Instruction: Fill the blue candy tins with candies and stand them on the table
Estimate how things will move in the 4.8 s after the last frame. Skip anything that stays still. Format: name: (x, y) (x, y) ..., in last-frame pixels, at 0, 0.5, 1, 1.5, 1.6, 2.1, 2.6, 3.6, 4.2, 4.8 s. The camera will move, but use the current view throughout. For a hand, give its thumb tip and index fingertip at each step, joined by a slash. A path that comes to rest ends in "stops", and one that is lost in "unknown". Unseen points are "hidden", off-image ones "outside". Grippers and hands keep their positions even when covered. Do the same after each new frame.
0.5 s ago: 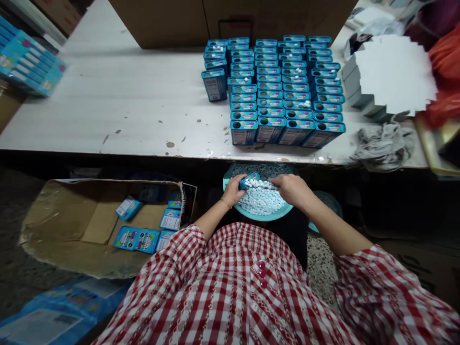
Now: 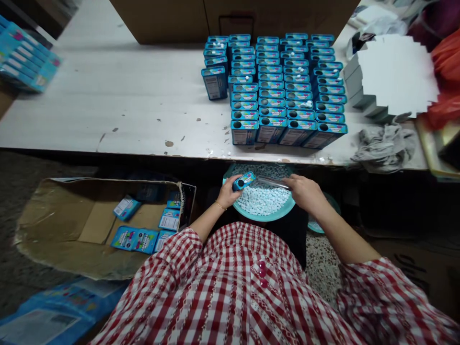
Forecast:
metal scoop: (271, 182) (256, 192) (261, 183) (268, 181) (272, 183) (255, 192) (260, 185) (285, 188) (283, 193) (281, 200)
blue candy tin: (244, 181) (232, 176) (247, 180) (245, 180) (238, 179) (230, 176) (248, 181) (248, 183) (248, 176) (213, 119)
left hand: (242, 189)/(243, 177) (236, 183)/(230, 173) (244, 188)/(246, 175) (242, 187)/(242, 176) (239, 187)/(236, 176) (233, 183)/(227, 173) (243, 190)/(246, 176) (251, 192)/(246, 179) (251, 185)/(246, 171) (214, 120)/(207, 109)
right hand: (291, 188)/(280, 186) (264, 194)/(258, 192) (281, 186)/(271, 187) (288, 186)/(278, 184) (288, 190)/(278, 187) (268, 195)/(262, 192) (278, 187)/(269, 187) (301, 194)/(293, 190) (296, 198)/(289, 195) (293, 205)/(286, 203)

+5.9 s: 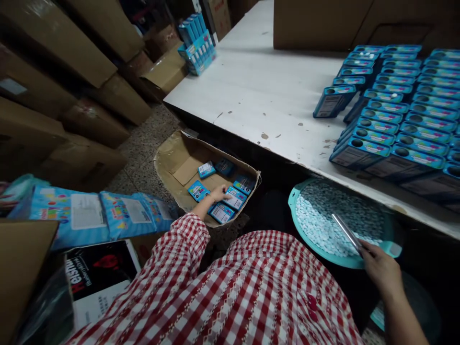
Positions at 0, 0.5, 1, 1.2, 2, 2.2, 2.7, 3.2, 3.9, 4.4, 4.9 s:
metal scoop: (348, 233) (346, 229) (331, 225) (325, 224) (335, 216) (332, 224) (320, 212) (351, 219) (365, 225) (320, 217) (349, 220)
blue candy tin: (234, 198) (278, 234) (304, 228) (301, 206) (304, 203) (304, 203) (310, 206) (333, 207) (330, 205) (320, 204) (326, 204)
left hand: (232, 196)/(225, 190) (273, 223)/(276, 207) (295, 230)/(289, 212) (297, 206)/(289, 197) (302, 199)/(294, 193) (301, 199)/(294, 193) (307, 203)/(300, 193) (325, 211)/(329, 200) (320, 207)/(319, 194) (312, 202)/(306, 188) (319, 208)/(320, 197)

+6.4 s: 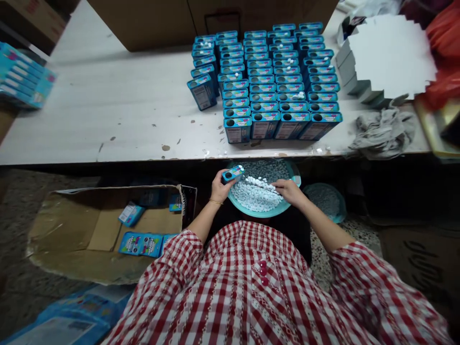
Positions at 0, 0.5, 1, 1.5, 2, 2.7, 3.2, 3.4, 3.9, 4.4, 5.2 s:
metal scoop: (262, 184) (256, 180) (273, 180) (257, 188) (258, 180) (272, 176) (273, 178) (276, 181) (274, 178) (286, 184) (273, 187)
blue candy tin: (233, 174) (247, 180) (240, 177) (236, 174) (244, 180) (245, 181) (248, 179) (249, 181) (242, 179) (226, 163) (208, 97)
left hand: (236, 180)/(230, 171) (245, 185)/(244, 176) (242, 184)/(238, 175) (240, 180)/(233, 171) (245, 186)/(245, 176) (248, 187)/(242, 176) (247, 187)/(246, 176) (245, 186)/(246, 176) (246, 185)/(239, 174) (229, 169)/(220, 157) (150, 131)/(139, 127)
right hand: (274, 189)/(266, 188) (269, 180)/(264, 182) (288, 183)/(280, 180) (264, 189)/(258, 191) (277, 183)/(269, 187) (290, 180)/(281, 176) (290, 185)/(282, 177) (291, 188)/(284, 182) (290, 184)/(282, 178) (299, 189)/(292, 185) (285, 194)/(280, 190)

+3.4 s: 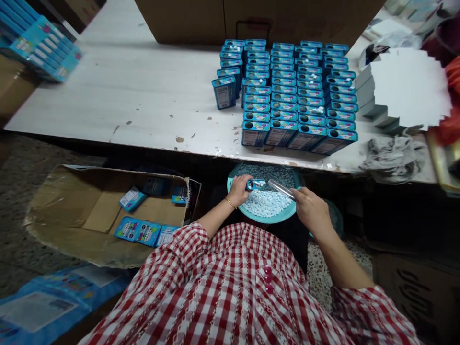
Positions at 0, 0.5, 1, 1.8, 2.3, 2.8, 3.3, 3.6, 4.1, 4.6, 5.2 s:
metal scoop: (282, 189) (281, 186) (291, 194) (277, 195) (271, 194) (277, 194) (281, 193) (280, 192) (279, 188) (265, 194) (268, 187)
blue candy tin: (255, 185) (250, 182) (238, 164) (229, 98) stops
blue candy tin: (179, 198) (179, 198) (179, 198) (179, 198) (180, 198) (145, 195) (228, 225) (232, 224) (232, 194) (233, 188) (255, 183)
left hand: (251, 190)/(253, 180) (252, 189)/(247, 176) (241, 170)/(233, 157) (168, 122)/(159, 116) (185, 199)/(175, 194) (163, 197)/(147, 190) (219, 220)/(228, 214) (220, 235)/(231, 214) (232, 202)/(229, 189) (233, 192)/(229, 186) (252, 191)/(254, 178)
right hand: (297, 198)/(290, 191) (296, 194)/(289, 187) (304, 201)/(297, 196) (288, 203)/(283, 198) (278, 200)/(277, 199) (285, 199)/(283, 196) (293, 198)/(287, 195) (295, 185)/(293, 184) (288, 195)/(282, 192) (268, 195)/(261, 193) (284, 189)/(273, 189)

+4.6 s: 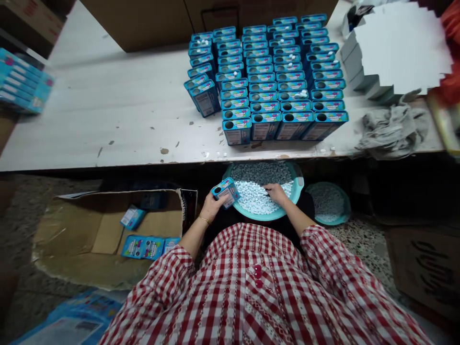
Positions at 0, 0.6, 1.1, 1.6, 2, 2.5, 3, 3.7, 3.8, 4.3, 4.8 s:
metal scoop: (264, 190) (263, 184) (264, 183) (273, 185) (257, 189) (261, 186) (267, 181) (263, 191) (264, 187) (258, 183) (268, 184)
blue candy tin: (226, 193) (248, 182) (248, 183) (238, 183) (228, 178) (247, 181) (244, 181) (230, 178) (233, 179) (249, 182) (239, 182)
left hand: (228, 196)/(224, 189) (248, 190)/(247, 177) (248, 191)/(248, 178) (241, 190)/(237, 178) (235, 184)/(228, 175) (246, 189)/(245, 176) (244, 189)/(242, 177) (235, 185)/(228, 175) (237, 185)/(231, 174) (246, 190)/(247, 176) (241, 189)/(237, 178)
right hand: (267, 191)/(259, 190) (279, 184)/(268, 186) (281, 183)/(275, 187) (284, 191)/(276, 188) (268, 192)/(261, 190) (279, 187)/(269, 190) (286, 183)/(276, 184) (274, 194)/(266, 192) (278, 192)/(269, 189) (273, 184)/(266, 185) (281, 188)/(274, 186)

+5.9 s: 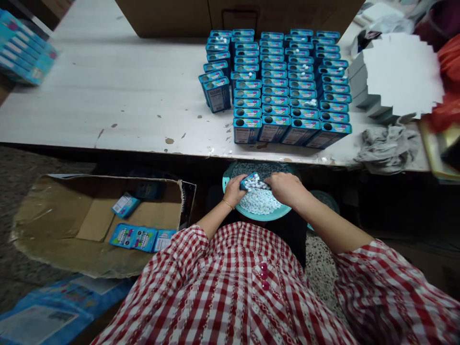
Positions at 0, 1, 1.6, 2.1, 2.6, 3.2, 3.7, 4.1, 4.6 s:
metal scoop: (260, 184) (281, 191) (277, 190) (267, 186) (269, 184) (272, 181) (272, 183) (271, 183) (271, 173)
blue candy tin: (249, 182) (220, 155) (219, 102) stops
blue candy tin: (144, 240) (144, 240) (140, 241) (137, 243) (126, 227) (228, 232) (225, 228) (221, 227) (226, 198)
left hand: (245, 190)/(248, 177) (224, 163)/(216, 150) (128, 152)/(106, 144) (156, 242)/(153, 227) (134, 221)/(145, 205) (229, 232)/(226, 217) (231, 213)/(231, 209) (216, 233)/(224, 214) (223, 196)/(221, 189)
right hand: (274, 185)/(268, 187) (296, 195)/(287, 191) (284, 197)/(281, 193) (274, 193)/(273, 189) unknown

